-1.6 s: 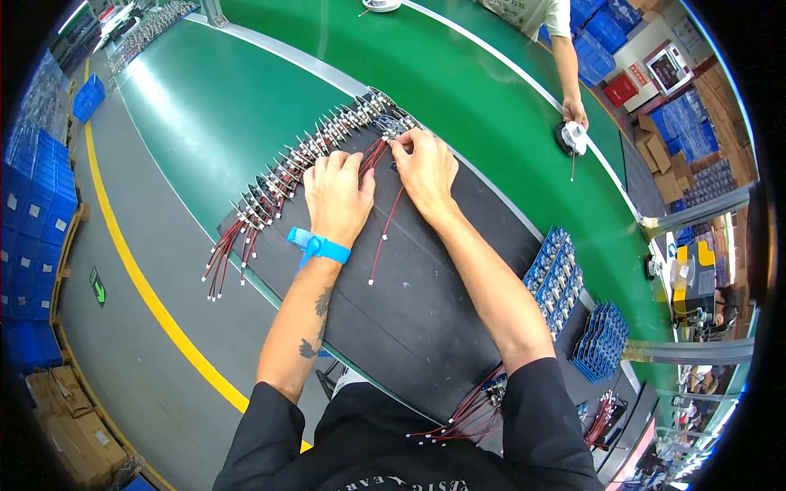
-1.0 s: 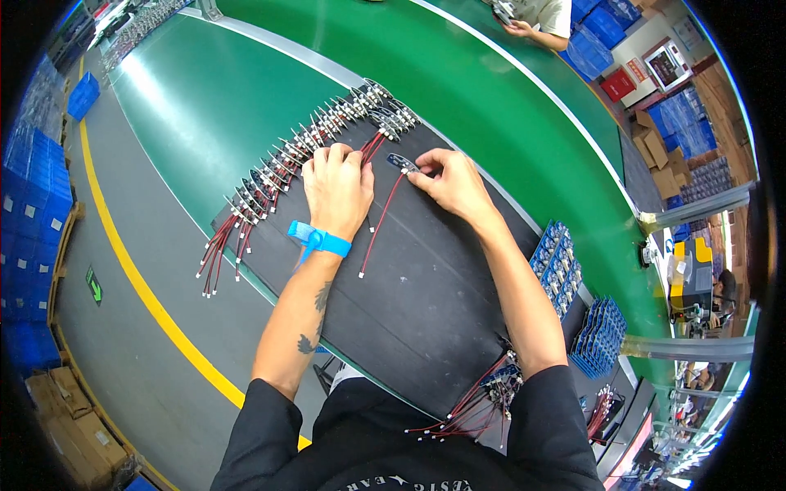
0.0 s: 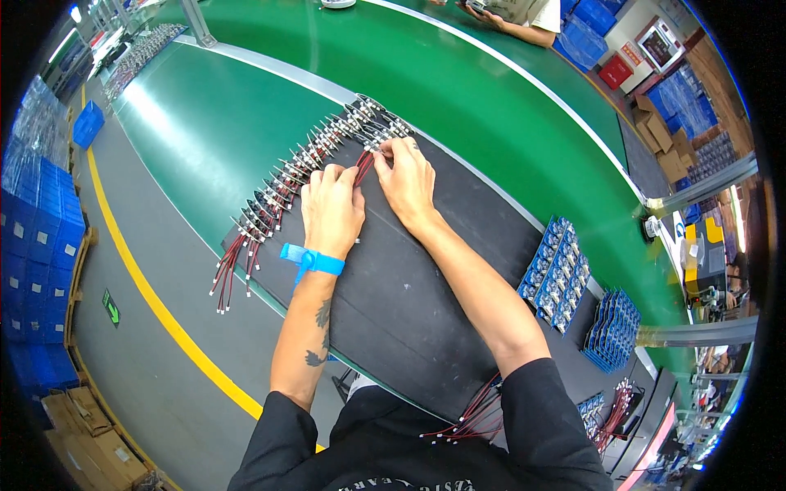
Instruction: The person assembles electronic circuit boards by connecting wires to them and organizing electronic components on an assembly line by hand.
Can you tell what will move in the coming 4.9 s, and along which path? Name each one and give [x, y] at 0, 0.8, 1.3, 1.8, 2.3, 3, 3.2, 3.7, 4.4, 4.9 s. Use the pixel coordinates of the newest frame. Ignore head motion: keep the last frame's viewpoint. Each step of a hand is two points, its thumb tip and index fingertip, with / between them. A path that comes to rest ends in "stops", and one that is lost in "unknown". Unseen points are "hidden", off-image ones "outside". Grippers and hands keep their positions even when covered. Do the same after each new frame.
small blue circuit board with red wire: hidden [527, 337] [527, 331] [492, 268] [391, 174] [366, 149] [368, 149] [371, 155] hidden hidden
small blue circuit board with red wire: hidden [528, 348] [528, 348] [496, 290] [460, 265] [460, 265] [460, 265] [460, 265] [436, 215] [445, 231]
small blue circuit board with red wire: hidden [512, 374] [512, 374] [471, 333] [432, 308] [432, 308] [432, 308] [432, 308] [422, 273] [442, 351]
left hand: [355, 190]/[353, 169] [389, 174]/[389, 159] [402, 185]/[405, 175] [382, 173]/[382, 165] [333, 158]/[327, 157] [355, 171]/[349, 165] [351, 170]/[348, 167] [351, 170]/[346, 172] [335, 157]/[332, 163] [340, 160]/[333, 164]
right hand: [377, 155]/[384, 151] [537, 350]/[543, 346] [531, 344]/[537, 335] [493, 287]/[497, 276] [403, 188]/[406, 179] [381, 151]/[386, 151] [382, 149]/[387, 149] [407, 156]/[406, 155] [445, 232]/[445, 228] [456, 246]/[453, 240]

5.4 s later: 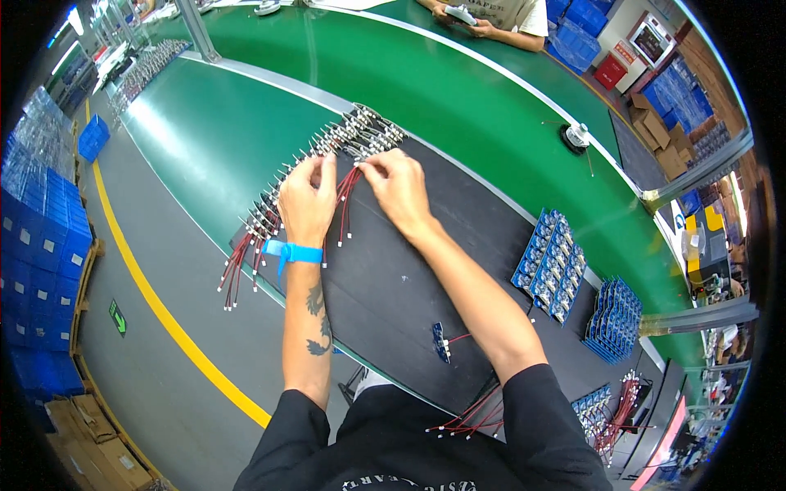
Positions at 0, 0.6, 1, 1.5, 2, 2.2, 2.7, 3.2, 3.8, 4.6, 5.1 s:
small blue circuit board with red wire: [441, 341] [441, 341] [441, 341] [431, 288] [426, 232] [412, 213] [349, 167] [360, 170] hidden hidden hidden
small blue circuit board with red wire: hidden hidden hidden hidden hidden hidden hidden hidden [505, 372] [425, 231] [397, 209]
small blue circuit board with red wire: hidden hidden hidden hidden hidden hidden hidden hidden [509, 373] [439, 236] [402, 209]
left hand: [331, 161]/[325, 168] [341, 184]/[336, 183] [338, 167]/[330, 167] [336, 163]/[333, 165] [331, 160]/[325, 163] [317, 158]/[313, 161] [335, 177]/[326, 179] [336, 188]/[331, 188] [370, 174]/[364, 168] [345, 172]/[337, 180] [386, 222]/[375, 218]
right hand: [364, 167]/[370, 164] [364, 175]/[369, 172] [447, 293]/[427, 289] [446, 287]/[444, 281] [432, 241]/[436, 220] [426, 229]/[431, 225] [356, 180]/[362, 177] [367, 182]/[372, 177] [505, 386]/[527, 367] [419, 237]/[427, 234] [413, 217]/[414, 207]

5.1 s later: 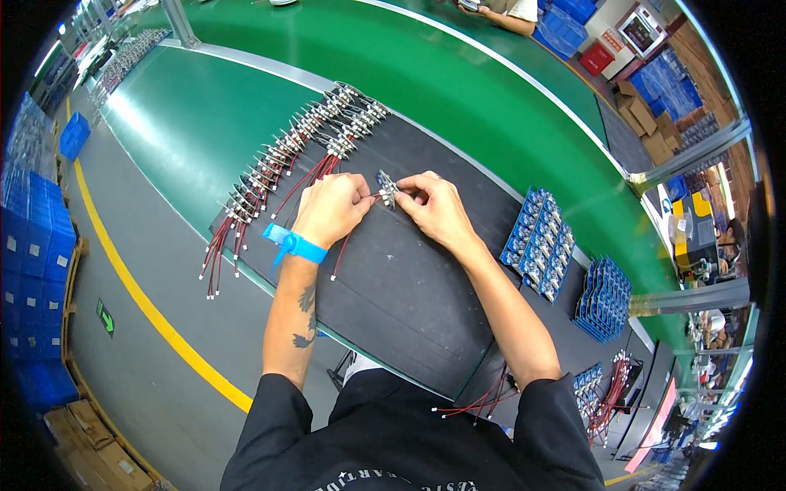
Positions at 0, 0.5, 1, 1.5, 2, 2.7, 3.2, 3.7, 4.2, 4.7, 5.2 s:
small blue circuit board with red wire: [384, 188] [320, 150] [316, 151] [331, 151] hidden hidden hidden hidden hidden hidden hidden
small blue circuit board with red wire: [391, 187] [394, 182] [394, 184] [347, 166] [324, 168] [324, 167] [327, 169] [327, 169] [327, 169] [327, 169] hidden
small blue circuit board with red wire: hidden hidden hidden hidden hidden hidden [512, 327] [504, 318] [394, 238] [378, 218] [307, 168]
small blue circuit board with red wire: hidden hidden hidden hidden [527, 320] [527, 320] [527, 320] [519, 315] [407, 239] [396, 231] [395, 230]
left hand: [374, 202]/[362, 198] [325, 162]/[316, 168] [319, 166]/[312, 166] [283, 155]/[279, 153] [321, 218]/[302, 196] [314, 215]/[307, 191] [310, 211]/[308, 191] [330, 220]/[337, 208] [388, 277]/[386, 264] [342, 243]/[341, 239] [298, 197]/[292, 198]
right hand: [401, 196]/[401, 186] [406, 195]/[404, 188] [404, 196]/[404, 190] [359, 179]/[361, 176] [327, 178]/[335, 175] [331, 174]/[335, 174] [488, 244]/[489, 234] [508, 332]/[515, 318] [412, 246]/[413, 239] [407, 242]/[406, 224] [405, 245]/[405, 231]

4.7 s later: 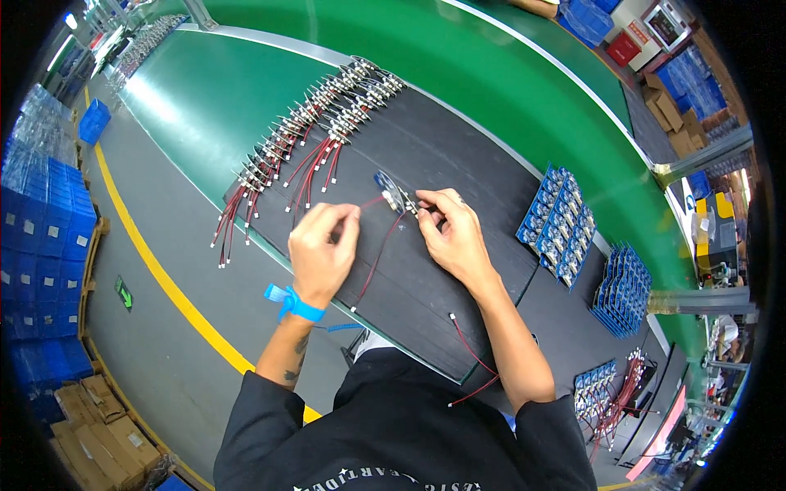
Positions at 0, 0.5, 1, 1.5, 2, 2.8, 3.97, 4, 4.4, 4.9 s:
small blue circuit board with red wire: [388, 188] [320, 139] [321, 138] hidden hidden hidden hidden hidden hidden hidden
small blue circuit board with red wire: [407, 201] [406, 200] [409, 196] [325, 148] [325, 147] [357, 154] hidden hidden hidden hidden
left hand: [352, 213]/[351, 209] [310, 168]/[306, 170] [308, 170]/[302, 167] [300, 172]/[294, 165] [311, 181]/[311, 171] [376, 245]/[382, 229] [310, 196]/[305, 201] [306, 190]/[300, 195] [303, 181]/[294, 187] [300, 179]/[288, 175]
right hand: [420, 215]/[420, 197] [418, 218]/[419, 204] [418, 217]/[423, 210] [336, 162]/[345, 155] [335, 161]/[342, 158] [540, 333]/[556, 316] [472, 281]/[472, 268] [482, 286]/[482, 274] [539, 347]/[547, 342] [514, 377]/[526, 369]

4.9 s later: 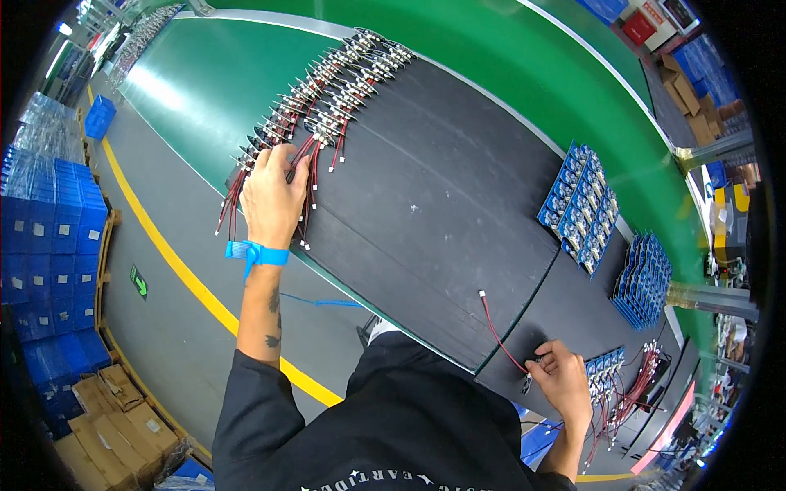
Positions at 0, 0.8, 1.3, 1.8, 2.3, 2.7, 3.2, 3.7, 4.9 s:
small blue circuit board with red wire: [529, 377] [486, 306] [239, 147] [308, 138] [318, 143] [309, 141] hidden hidden hidden
blue circuit board panel with red wires: [604, 374] [604, 374] [604, 374] [604, 374] [604, 374] [604, 374] [593, 380] [589, 382] [566, 346]
left hand: [306, 159]/[293, 154] [434, 296]/[451, 281] [246, 179]/[242, 175] [293, 156]/[291, 160] [311, 160]/[304, 162] [305, 157]/[298, 157] outside/[450, 480] outside [559, 290]/[563, 301]
right hand: [529, 367]/[542, 359] [476, 265]/[480, 272] [373, 178]/[381, 175] [336, 142]/[343, 140] [340, 144]/[345, 142] [335, 143]/[340, 140] [587, 278]/[577, 264] [610, 388]/[622, 379] [622, 345]/[601, 325]

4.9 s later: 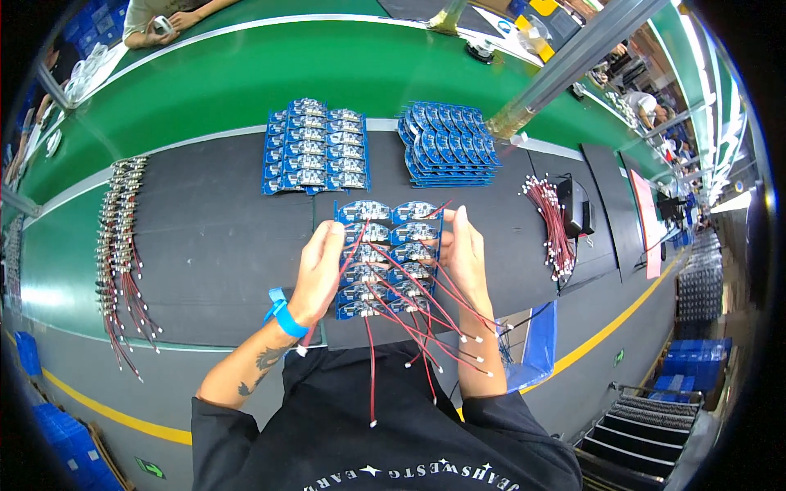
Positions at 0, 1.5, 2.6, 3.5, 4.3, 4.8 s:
blue circuit board panel with red wires: [388, 260] [354, 245] [344, 251] [342, 256] [342, 234] [342, 226]
strip of blue circuit boards with red wires: [415, 258] [437, 237] stops
small blue circuit board with red wire: hidden hidden hidden [374, 204] [356, 201] [364, 197]
small blue circuit board with red wire: hidden hidden hidden [375, 229] [357, 217] [355, 217]
left hand: [336, 225]/[356, 229] [341, 217]/[364, 233] [324, 207]/[346, 233] [331, 215]/[357, 262] [322, 209]/[347, 255] [313, 207]/[337, 248]
right hand: [460, 209]/[429, 213] [554, 309]/[535, 286] [393, 208]/[399, 219] [402, 182]/[387, 218] [371, 212]/[369, 225] [379, 216]/[374, 213]

